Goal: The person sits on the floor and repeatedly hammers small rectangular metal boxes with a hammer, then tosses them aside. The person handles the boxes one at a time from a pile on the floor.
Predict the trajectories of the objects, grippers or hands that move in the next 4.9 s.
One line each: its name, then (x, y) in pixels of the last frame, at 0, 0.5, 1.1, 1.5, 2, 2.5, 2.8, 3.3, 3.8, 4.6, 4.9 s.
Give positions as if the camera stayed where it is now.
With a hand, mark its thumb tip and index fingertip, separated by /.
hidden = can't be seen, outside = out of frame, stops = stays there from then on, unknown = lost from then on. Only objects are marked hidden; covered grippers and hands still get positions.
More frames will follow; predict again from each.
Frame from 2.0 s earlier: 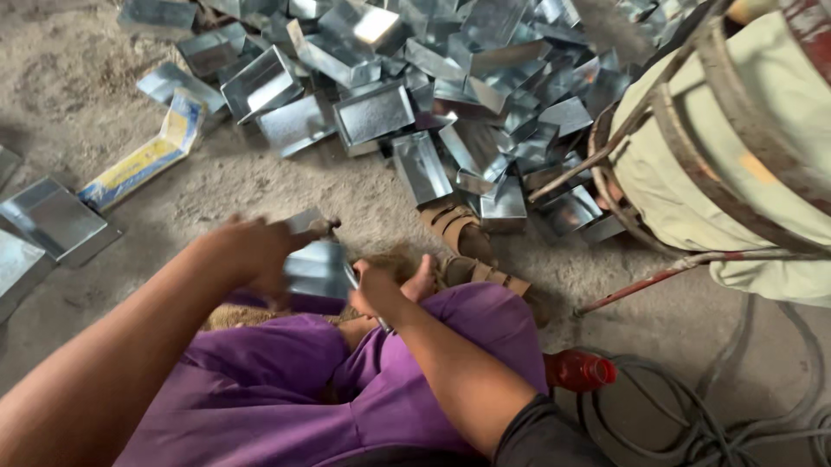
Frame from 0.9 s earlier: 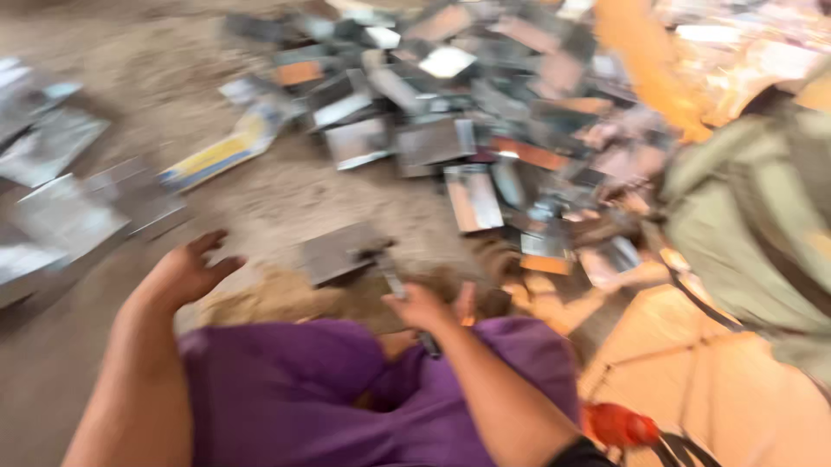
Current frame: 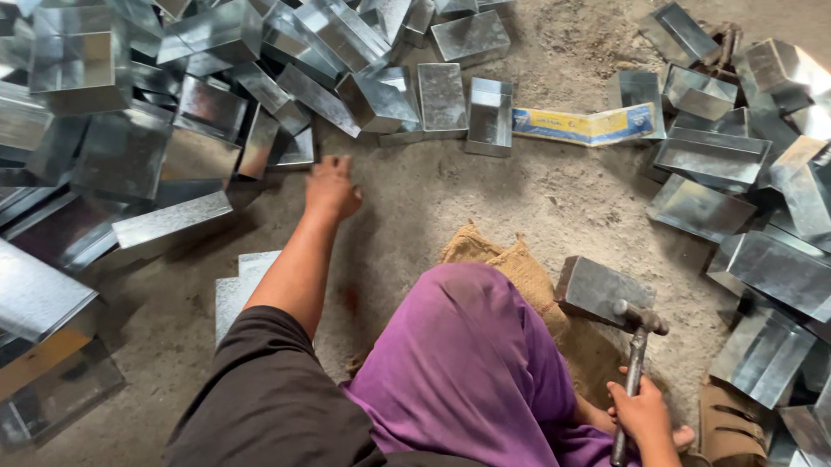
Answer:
ball-peen hammer: (636, 357) (635, 363) (631, 357) (628, 351) (618, 357) (622, 363) (646, 372) (700, 358) (655, 351) (681, 372) outside
rectangular sheet-metal box: (379, 99) (379, 99) (387, 112) (392, 212) (388, 223) (608, 287) (593, 284) (605, 277) (602, 273) (639, 294) (646, 303)
rectangular sheet-metal box: hidden hidden (426, 115) (433, 200) (428, 229) stops
left hand: (359, 191)/(347, 160) (422, 141)/(425, 119) (425, 158)/(425, 154) (421, 262)/(424, 255) (404, 268)/(423, 207) (569, 314)/(617, 250) (566, 315)/(620, 262) (574, 303)/(631, 255) (573, 300)/(629, 249) (618, 261)/(639, 250) (631, 279)/(644, 271)
right hand: (608, 380)/(620, 366) (607, 386)/(620, 372) (601, 380)/(618, 363) (600, 382)/(612, 382) (599, 371)/(599, 361) (605, 371)/(604, 373) (620, 383)/(619, 387) (677, 405)/(719, 387) (644, 398)/(671, 376) (666, 412)/(691, 393) outside

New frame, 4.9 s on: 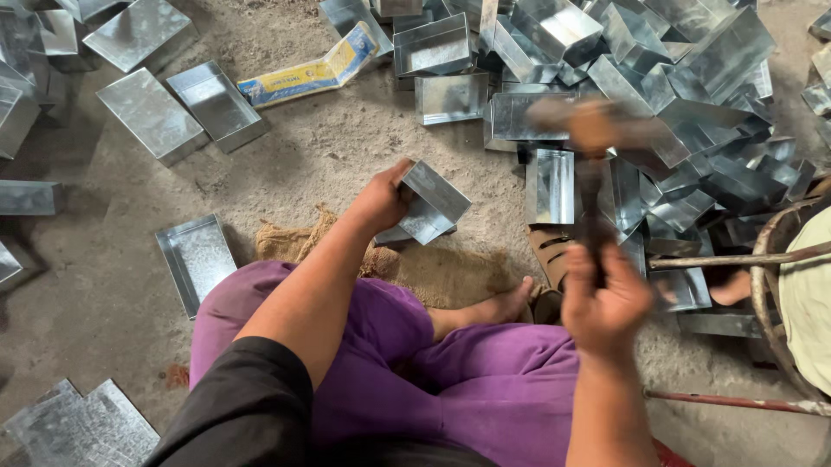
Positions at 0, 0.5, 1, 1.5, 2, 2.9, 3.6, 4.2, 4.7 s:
ball-peen hammer: (593, 175) (491, 166) (690, 189) (506, 207) (475, 227) (476, 171) (637, 224) (492, 198) (479, 221)
rectangular sheet-metal box: (430, 202) (429, 201) (391, 189) (389, 190) (378, 191) (438, 203) (383, 199) (375, 199) (391, 209)
left hand: (413, 188)/(419, 175) (407, 189)/(418, 168) (405, 185)/(414, 182) (403, 186)/(411, 185) (399, 190)/(408, 185) (410, 197)/(409, 184) (399, 192)/(410, 186) (393, 192)/(407, 185) (394, 193)/(398, 167)
right hand: (573, 249)/(571, 240) (499, 220)/(506, 200) (600, 264)/(602, 241) (498, 256)/(505, 246) (476, 263)/(490, 253) (482, 222)/(489, 204) (584, 254)/(610, 228) (483, 230)/(495, 212) (478, 244)/(493, 226)

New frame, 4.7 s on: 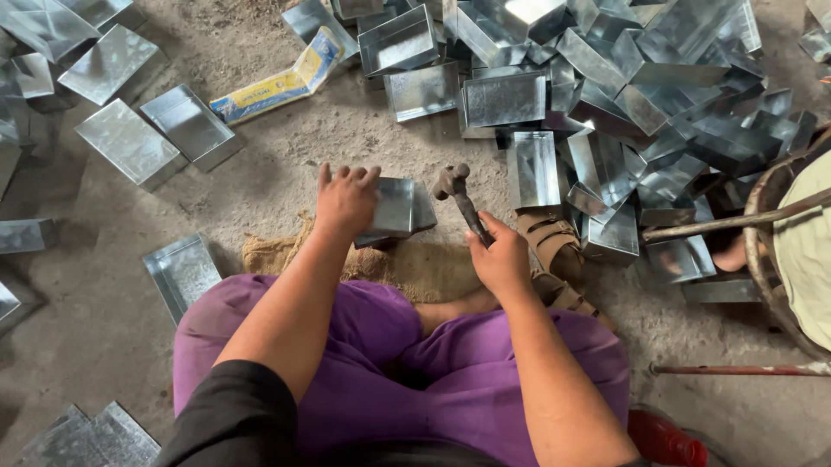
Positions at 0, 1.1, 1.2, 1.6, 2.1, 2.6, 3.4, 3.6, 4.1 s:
ball-peen hammer: (465, 208) (595, 187) (563, 192) (465, 200) (463, 213) (470, 217) (460, 208) (467, 210) (466, 217)
rectangular sheet-metal box: (377, 208) (357, 222) (358, 222) (356, 221) (368, 207) (370, 202) stops
left hand: (376, 191)/(378, 164) (368, 205)/(336, 182) (369, 206)/(338, 183) (368, 204)/(339, 184) (386, 238)/(357, 167) (385, 243)/(366, 163) stops
right hand: (467, 232)/(480, 211) (548, 237)/(563, 220) (531, 238)/(539, 227) (464, 237)/(472, 221) stops

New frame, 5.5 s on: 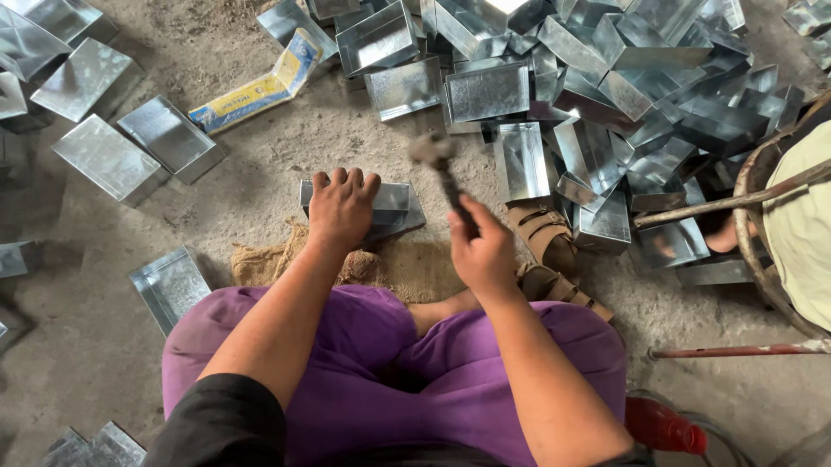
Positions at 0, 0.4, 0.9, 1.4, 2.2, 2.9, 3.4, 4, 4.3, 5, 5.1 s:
ball-peen hammer: (449, 184) (446, 197) (472, 220) (472, 223) (479, 228) (513, 177) (477, 191) (395, 174) (461, 167) (445, 208) (457, 196)
rectangular sheet-metal box: (355, 204) (357, 201) (356, 199) (365, 210) (348, 218) (349, 201) (356, 201) (405, 200) (409, 202) (360, 200) (361, 199)
left hand: (366, 195)/(370, 182) (366, 194)/(372, 184) (364, 191)/(373, 179) (371, 200)/(370, 173) (335, 234)/(326, 232) (363, 196)/(369, 188) (369, 193)/(373, 181) (382, 195)/(378, 188) (377, 193)/(379, 179) (372, 201)/(385, 186) (372, 196)/(384, 184)
right hand: (448, 215)/(456, 197) (449, 224)/(457, 206) (464, 227)/(468, 219) (467, 223)/(473, 228) (474, 224)/(477, 227) (501, 222)/(515, 211) (475, 224)/(486, 202) (424, 200)/(430, 174) (465, 212)/(476, 182) (455, 225)/(464, 207) (461, 225)/(468, 207)

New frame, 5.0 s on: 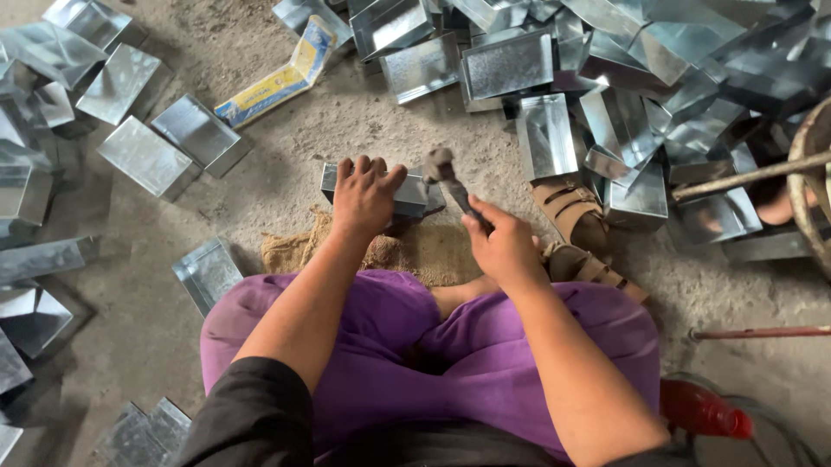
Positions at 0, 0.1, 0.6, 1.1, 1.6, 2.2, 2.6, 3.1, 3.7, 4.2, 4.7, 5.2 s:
ball-peen hammer: (457, 192) (469, 179) (476, 171) (477, 175) (473, 193) (484, 192) (449, 204) (440, 210) (463, 201) (495, 192) (442, 204) (469, 205)
rectangular sheet-metal box: (374, 191) (374, 190) (376, 192) (376, 191) (377, 191) (381, 199) (371, 196) (369, 195) (374, 198) (362, 219) (358, 221) (380, 198)
left hand: (385, 191)/(398, 175) (386, 186)/(396, 173) (389, 187)/(397, 176) (390, 189)/(397, 175) (387, 187)/(399, 172) (404, 223)/(382, 162) (380, 239)/(367, 159) (380, 231)/(365, 159) (386, 231)/(360, 168) (369, 209)/(338, 185) (369, 211)/(342, 190) (385, 231)/(366, 164)
right hand: (469, 208)/(477, 190) (475, 209)/(481, 190) (479, 208)/(490, 191) (481, 211)/(490, 192) (475, 219)/(484, 201) (480, 212)/(491, 192) (453, 226)/(459, 209) (451, 232)/(460, 216) (467, 223)/(475, 208) (490, 216)/(494, 213) (454, 221)/(458, 208) (467, 219)/(470, 207)

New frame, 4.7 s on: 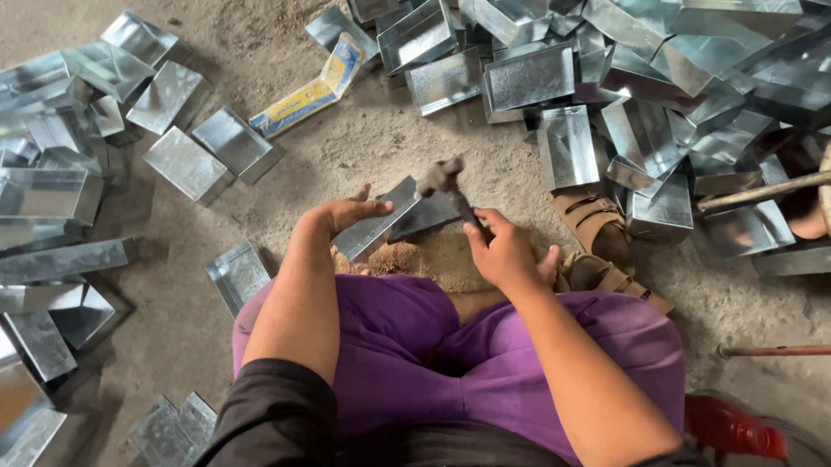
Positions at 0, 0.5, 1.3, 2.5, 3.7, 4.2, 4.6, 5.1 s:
ball-peen hammer: (461, 205) (489, 207) (498, 188) (497, 191) (499, 197) (497, 194) (485, 192) (488, 184)
rectangular sheet-metal box: (378, 218) (401, 196) (396, 188) (418, 173) (398, 189) (397, 195) (399, 193) (403, 198)
left hand: (389, 208)/(364, 187) (403, 229)/(389, 162) (414, 227)/(389, 152) (426, 208)/(399, 145) (419, 213)/(368, 162) (412, 239)/(388, 160) (411, 230)/(390, 158) (414, 228)/(387, 167)
right hand: (472, 222)/(477, 210) (486, 221)/(490, 209) (496, 208)/(503, 193) (494, 210)/(499, 198) (494, 213)/(501, 199) (491, 210)/(499, 196) (488, 217)/(500, 203) (491, 214)/(500, 203)

